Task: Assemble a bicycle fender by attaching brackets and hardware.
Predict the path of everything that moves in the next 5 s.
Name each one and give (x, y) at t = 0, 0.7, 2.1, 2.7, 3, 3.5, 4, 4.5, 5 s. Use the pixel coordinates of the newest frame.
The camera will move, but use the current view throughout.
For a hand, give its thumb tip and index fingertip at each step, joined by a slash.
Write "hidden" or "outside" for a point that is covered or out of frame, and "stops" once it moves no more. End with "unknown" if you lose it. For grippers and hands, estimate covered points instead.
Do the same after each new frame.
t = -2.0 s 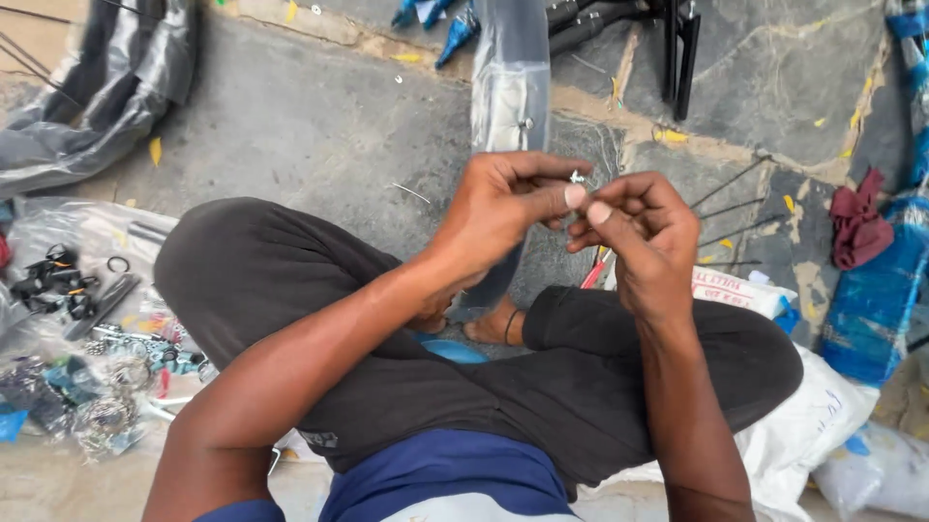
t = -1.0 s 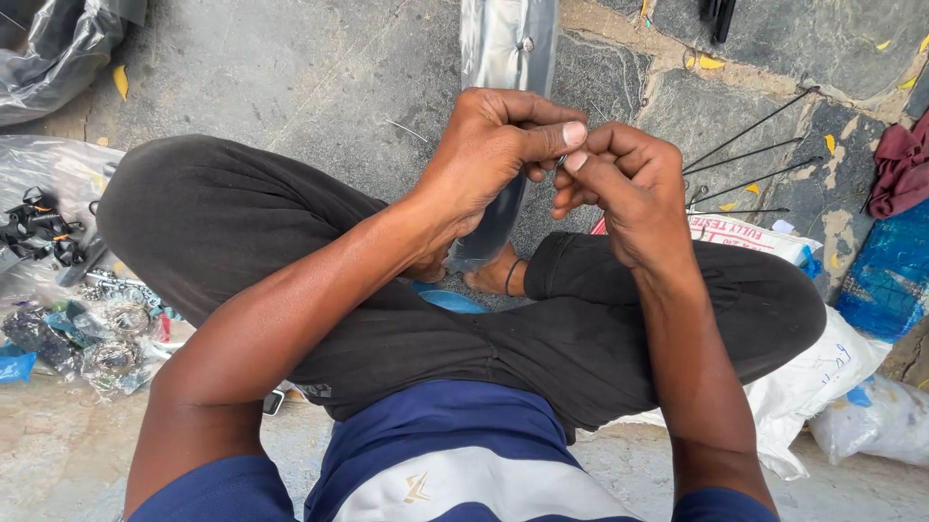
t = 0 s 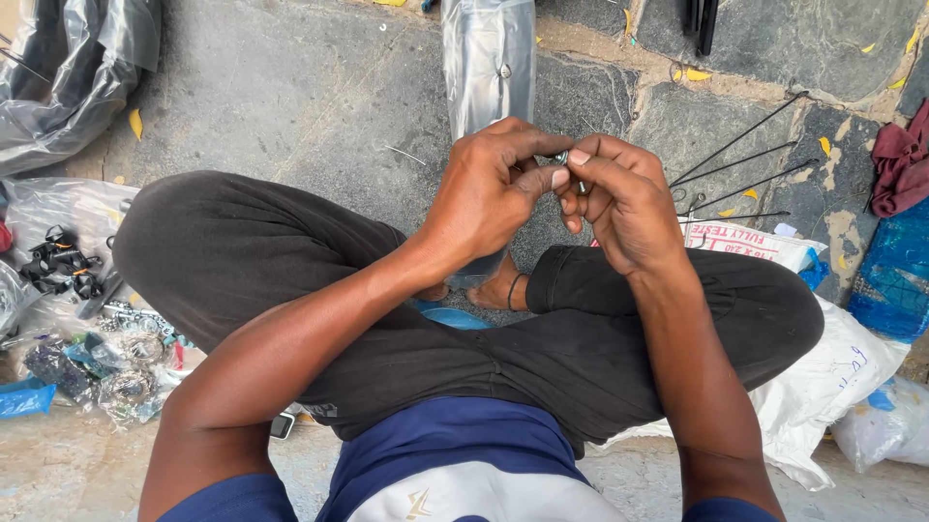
black fender in clear plastic wrap: (488, 65) (488, 65) (488, 65) (488, 65) (488, 65) (482, 119) (490, 157) (507, 182) (512, 177)
small oval metal bracket: (560, 157) (563, 157) (562, 143) (565, 140) (570, 124) (575, 107) (528, 281) (605, 178) (609, 178)
small silver bolt: (562, 155) (564, 156) (542, 143) hidden hidden hidden hidden hidden hidden
left hand: (562, 173)/(571, 146) (552, 171)/(571, 141) (545, 152)/(552, 138) (538, 139)/(547, 114) (380, 47)/(382, 61) (502, 76)/(513, 82) (520, 230)/(523, 198) (530, 241)/(532, 209) (532, 248)/(529, 209)
right hand: (582, 156)/(571, 167) (580, 152)/(572, 168) (582, 154)/(585, 144) (578, 144)/(584, 132) (567, 123)/(568, 120) (587, 99)/(587, 90) (537, 269)/(535, 214) (626, 162)/(626, 157) (626, 177)/(630, 161)

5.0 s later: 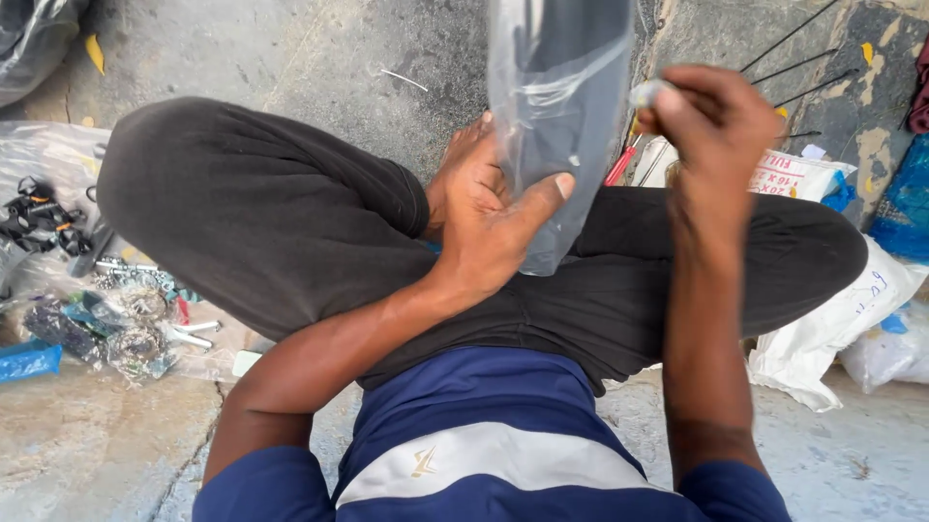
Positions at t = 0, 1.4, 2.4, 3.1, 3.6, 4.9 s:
black fender in clear plastic wrap: (560, 87) (629, 111) (817, 273) (760, 281) (760, 267) outside
small oval metal bracket: (644, 94) (597, 223) hidden hidden hidden hidden
left hand: (561, 181)/(558, 133) (600, 246)/(613, 201) (778, 331)/(795, 298) (750, 338)/(790, 321) (739, 323)/(794, 314) (922, 179)/(914, 134)
right hand: (666, 92)/(671, 73) (612, 226)/(631, 173) (851, 290)/(845, 234) (793, 328)/(804, 317) (812, 325)/(813, 312) outside

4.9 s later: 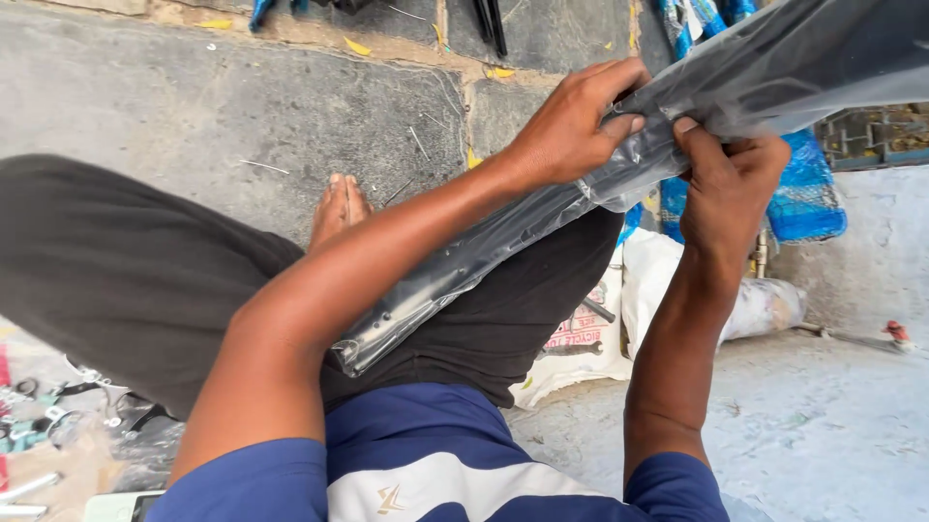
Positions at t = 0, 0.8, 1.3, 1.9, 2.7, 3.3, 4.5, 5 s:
black fender in clear plastic wrap: (668, 116) (661, 121) (656, 105) (669, 102) (670, 102) (662, 107) (685, 111) (683, 105)
left hand: (656, 128)/(641, 106) (574, 60)/(577, 74) (608, 167)/(604, 117) (625, 160)/(643, 109) (646, 128)/(653, 112) (667, 81)/(657, 45) (711, 98)/(682, 83) (702, 115)/(677, 80)
right hand: (685, 121)/(690, 120) (695, 119)/(706, 118) (705, 111)/(725, 116) (706, 120)/(719, 130) (713, 125)/(742, 122) (699, 121)/(708, 107) (725, 110)/(723, 103) (725, 96)/(718, 99)

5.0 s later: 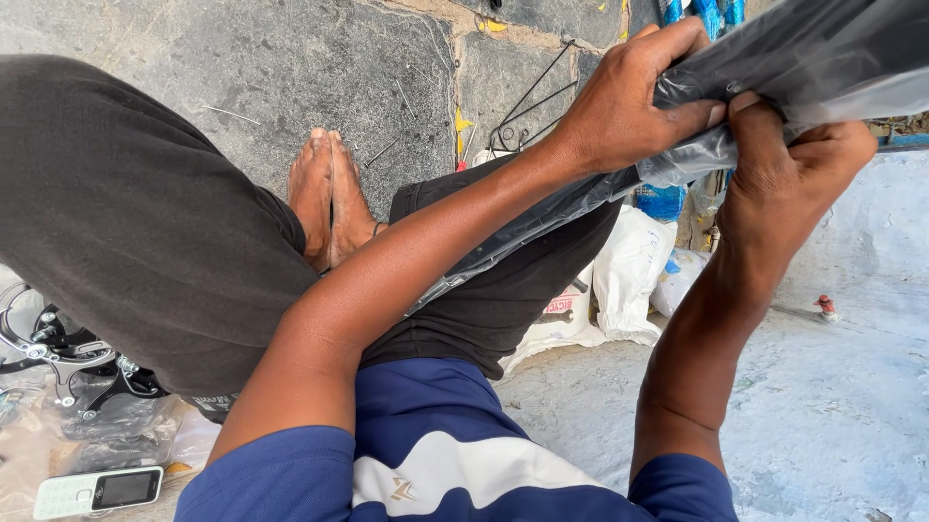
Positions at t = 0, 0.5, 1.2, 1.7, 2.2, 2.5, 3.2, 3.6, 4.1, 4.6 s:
black fender in clear plastic wrap: (704, 101) (705, 99) (706, 102) (710, 97) (708, 100) (698, 97) (692, 93) (690, 94) (686, 95) (679, 104)
left hand: (719, 113)/(698, 76) (725, 101)/(692, 81) (727, 95)/(706, 85) (729, 101)/(701, 85) (721, 86)/(698, 85) (748, 62)/(681, 90) (707, 96)/(682, 93) (702, 77)/(676, 81) (696, 78)/(668, 79) (686, 85)/(659, 80)
right hand: (750, 97)/(743, 99) (748, 98)/(758, 95) (755, 104)/(763, 100) (747, 101)/(768, 82) (742, 102)/(776, 71) (702, 104)/(764, 47) (704, 107)/(740, 67) (700, 107)/(732, 69) (709, 100)/(724, 75) (691, 104)/(726, 72)

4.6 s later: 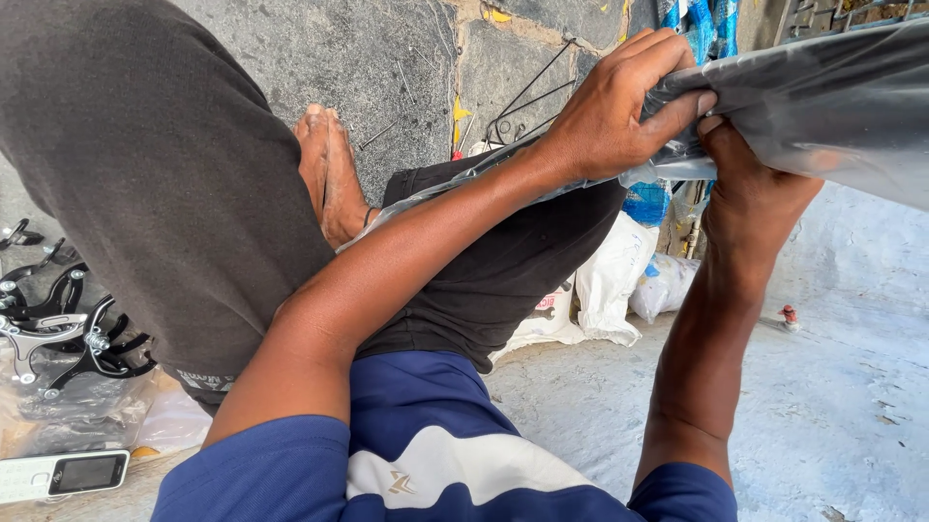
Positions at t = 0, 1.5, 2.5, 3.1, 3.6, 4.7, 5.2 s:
black fender in clear plastic wrap: (697, 119) (663, 118) (664, 126) (671, 120) (680, 96) (591, 1) (595, 21)
small oval metal bracket: hidden hidden hidden hidden hidden (630, 35) (689, 30)
left hand: (705, 101)/(678, 94) (675, 114)/(652, 98) (673, 123)/(659, 102) (672, 118)/(650, 101) (671, 79)/(639, 39) (610, 61)/(601, 39) (586, 92)/(577, 56)
right hand: (709, 120)/(746, 92) (671, 124)/(710, 88) (686, 119)/(699, 99) (681, 117)/(698, 95) (682, 99)/(693, 75) (623, 69)/(605, 40) (614, 64)/(633, 45)

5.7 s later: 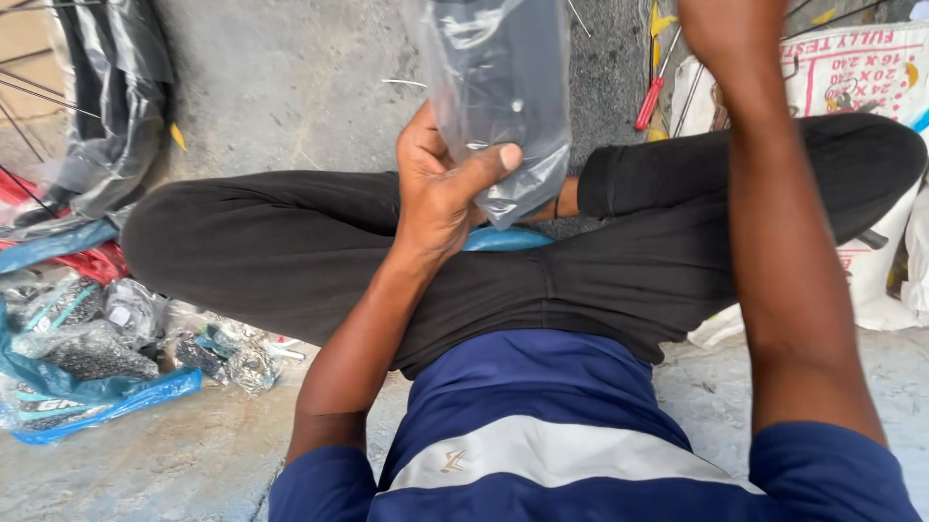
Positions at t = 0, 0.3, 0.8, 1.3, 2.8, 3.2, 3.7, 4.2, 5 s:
black fender in clear plastic wrap: (496, 87) (419, 76) (395, 84) (338, 76) (528, 73) (540, 87) (543, 91) (555, 102) (560, 108)
small oval metal bracket: (552, 112) (561, 106) (570, 100) (570, 100) hidden hidden hidden hidden hidden
long steel nail: (542, 79) (542, 79) (542, 79) (542, 79) (583, 122) (591, 119) (585, 133) (591, 150) (600, 178)
left hand: (512, 155)/(503, 98) (478, 176)/(464, 148) (436, 189)/(414, 131) (435, 136)/(406, 86) (575, 140)/(558, 122) (573, 146)/(558, 123) (562, 150)/(558, 115) (566, 142)/(568, 133) (572, 174)/(563, 151)

